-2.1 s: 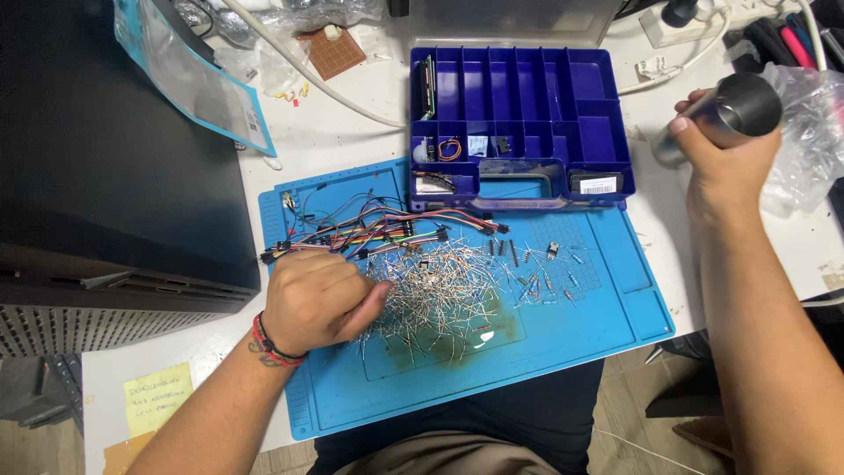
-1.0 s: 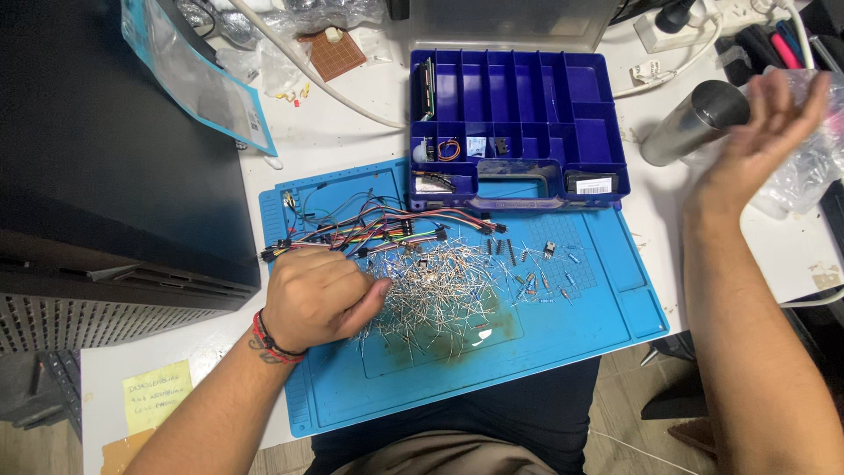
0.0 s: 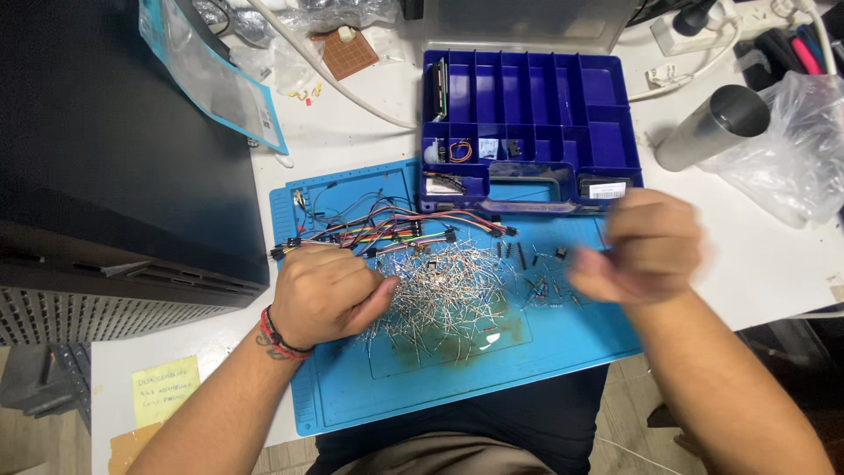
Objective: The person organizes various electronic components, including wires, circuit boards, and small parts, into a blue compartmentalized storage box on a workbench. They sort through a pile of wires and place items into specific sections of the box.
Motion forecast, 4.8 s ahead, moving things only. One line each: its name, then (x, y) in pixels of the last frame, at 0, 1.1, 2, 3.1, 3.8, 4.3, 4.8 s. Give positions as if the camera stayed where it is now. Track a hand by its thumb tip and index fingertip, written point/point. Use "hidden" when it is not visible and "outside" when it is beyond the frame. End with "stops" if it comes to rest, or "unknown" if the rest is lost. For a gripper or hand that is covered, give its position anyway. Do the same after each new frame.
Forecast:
left hand: (390, 279)/(368, 294) (382, 255)/(395, 238) (393, 247)/(394, 228) (358, 234)/(374, 222) (364, 238)/(378, 228) (362, 237)/(379, 229) (353, 240)/(377, 229)
right hand: (585, 236)/(637, 262) (433, 250)/(439, 245) (451, 208)/(452, 207) (431, 249)/(419, 243) (433, 238)/(431, 243) (491, 176)/(477, 169) (518, 179)/(516, 137)

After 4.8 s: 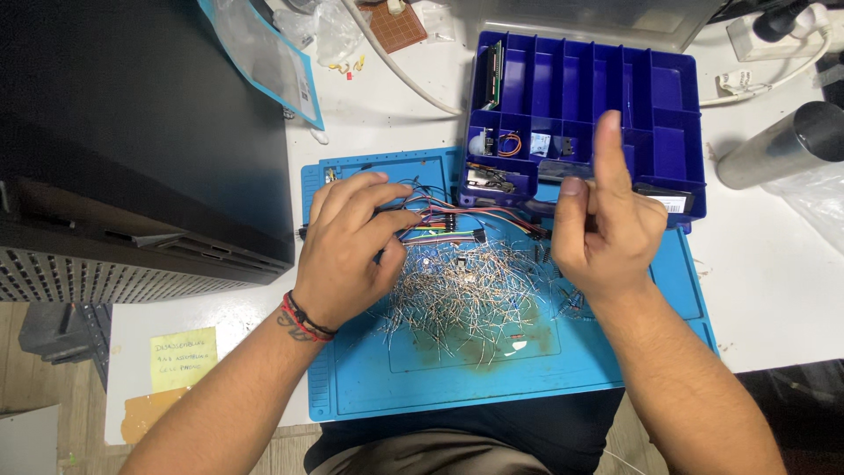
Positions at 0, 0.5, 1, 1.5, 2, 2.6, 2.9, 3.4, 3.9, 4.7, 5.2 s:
small component with thin wire leads: hidden hidden hidden hidden hidden hidden (456, 271) (454, 268) (480, 245) (457, 253) (533, 182)
left hand: (390, 230)/(417, 220) (391, 229)/(416, 222) (383, 227)/(409, 219) (339, 344)/(333, 355) (342, 342)/(351, 362) (441, 283)/(440, 282) (449, 279)/(455, 273) (444, 264)/(446, 260) (436, 254)/(439, 250) (438, 259)/(441, 253) (432, 254)/(434, 239)
right hand: (577, 183)/(586, 137) (543, 198)/(517, 175) (526, 204)/(502, 190) (506, 230)/(475, 222) (502, 236)/(470, 236) (459, 273)/(445, 255) (461, 268)/(454, 264) (466, 257)/(462, 258) (491, 240)/(485, 239) (471, 244)/(468, 248) (550, 177)/(546, 181)

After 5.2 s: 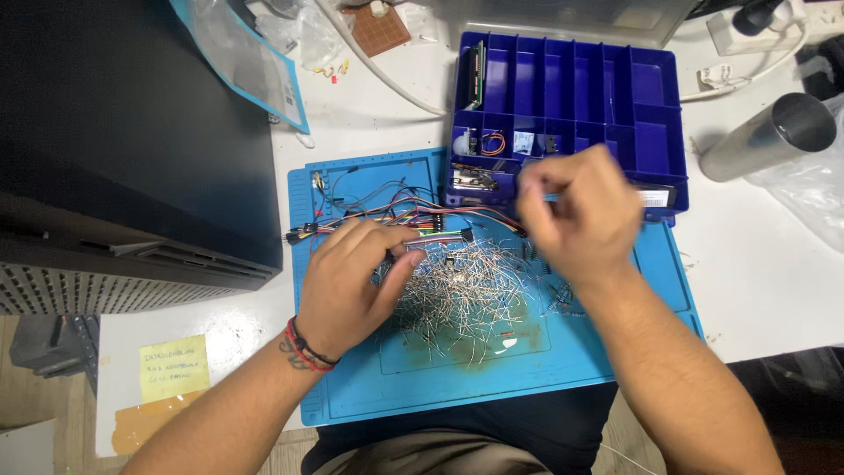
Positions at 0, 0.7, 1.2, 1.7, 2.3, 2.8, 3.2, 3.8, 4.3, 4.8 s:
tiny black electronic component: hidden hidden hidden hidden hidden (425, 266) (482, 159) hidden hidden hidden
left hand: (418, 254)/(420, 239) (406, 246)/(403, 235) (351, 272)/(346, 272) (342, 268)/(367, 272) (369, 273)/(370, 259) (413, 269)/(404, 263) (414, 279)/(397, 280) (410, 275)/(389, 277) (373, 243)/(376, 227) (387, 266)/(395, 251)
right hand: (534, 174)/(530, 178) (610, 108)/(609, 72) (496, 191)/(485, 169) (491, 196)/(476, 180) (436, 262)/(431, 251) (432, 264)/(428, 257) (491, 168)/(490, 156) (496, 128)/(490, 124) outside unknown

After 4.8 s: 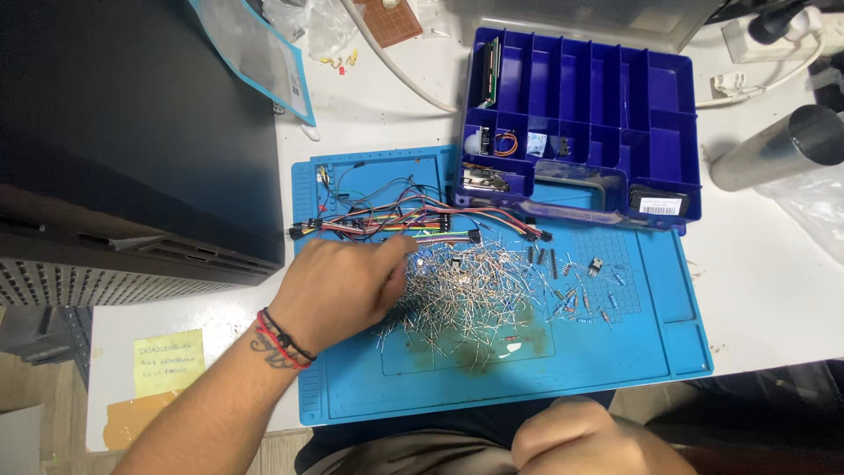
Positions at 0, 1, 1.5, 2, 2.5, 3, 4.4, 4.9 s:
small blue circuit module: hidden hidden (422, 264) (422, 264) (422, 264) (423, 269) (428, 237) (560, 135)
left hand: (394, 267)/(402, 251) (397, 283)/(416, 258) (403, 279)/(398, 278) (401, 273)/(391, 276) (408, 268)/(393, 276) (405, 270)/(405, 269) (409, 247)/(421, 240) (411, 252)/(420, 236)

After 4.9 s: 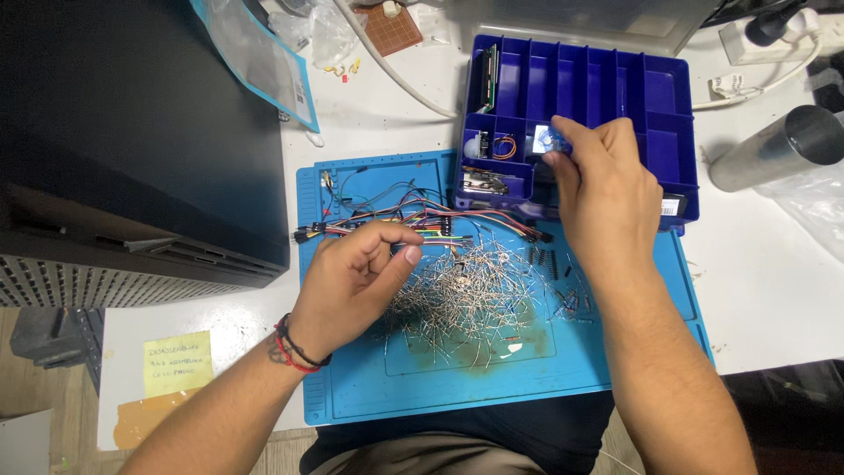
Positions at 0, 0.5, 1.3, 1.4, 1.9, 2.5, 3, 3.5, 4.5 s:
small blue circuit module: (557, 139) (532, 148) stops
short ribbon of jumper wires: (440, 241) (440, 241) (435, 240) (435, 241) (435, 253) (435, 259) stops
left hand: (411, 254)/(420, 238) (411, 256)/(418, 243) (403, 274)/(421, 236) (408, 273)/(419, 238) (410, 268)/(420, 242) (407, 270)/(410, 269) (408, 270)/(405, 275) stops
right hand: (556, 151)/(558, 122) (518, 172)/(548, 109) (467, 248)/(461, 236) (467, 248)/(459, 236) (457, 258)/(445, 239) (463, 245)/(439, 249) (460, 236)/(458, 246) (457, 231)/(461, 237) (503, 178)/(496, 168)

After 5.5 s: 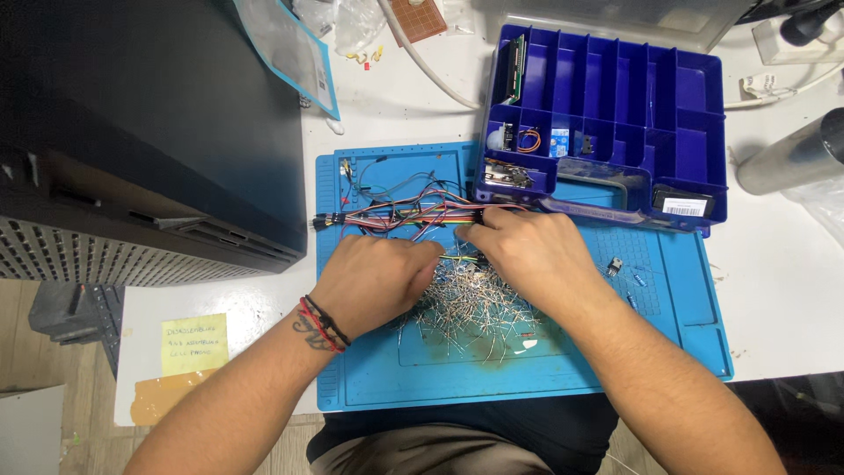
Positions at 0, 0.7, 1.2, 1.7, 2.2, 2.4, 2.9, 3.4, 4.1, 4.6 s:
short ribbon of jumper wires: (452, 257) (454, 251) (455, 240) (444, 236) (444, 236) (444, 236) (444, 236) (444, 236) hidden hidden
left hand: (426, 263)/(421, 272) (430, 260)/(422, 259) (427, 261)/(436, 245) (424, 289)/(425, 265) (420, 271)/(414, 272) (429, 261)/(416, 266) (437, 254)/(442, 252) (437, 253)/(446, 252) (434, 251)/(457, 244) (448, 248)/(459, 244)
right hand: (481, 232)/(469, 239) (482, 229)/(485, 233) (544, 169)/(537, 163) (455, 296)/(445, 270) (461, 276)/(458, 257) (462, 260)/(459, 252) (462, 252)/(460, 254) (465, 243)/(462, 251) (461, 244)/(459, 248) (456, 262)/(458, 209)

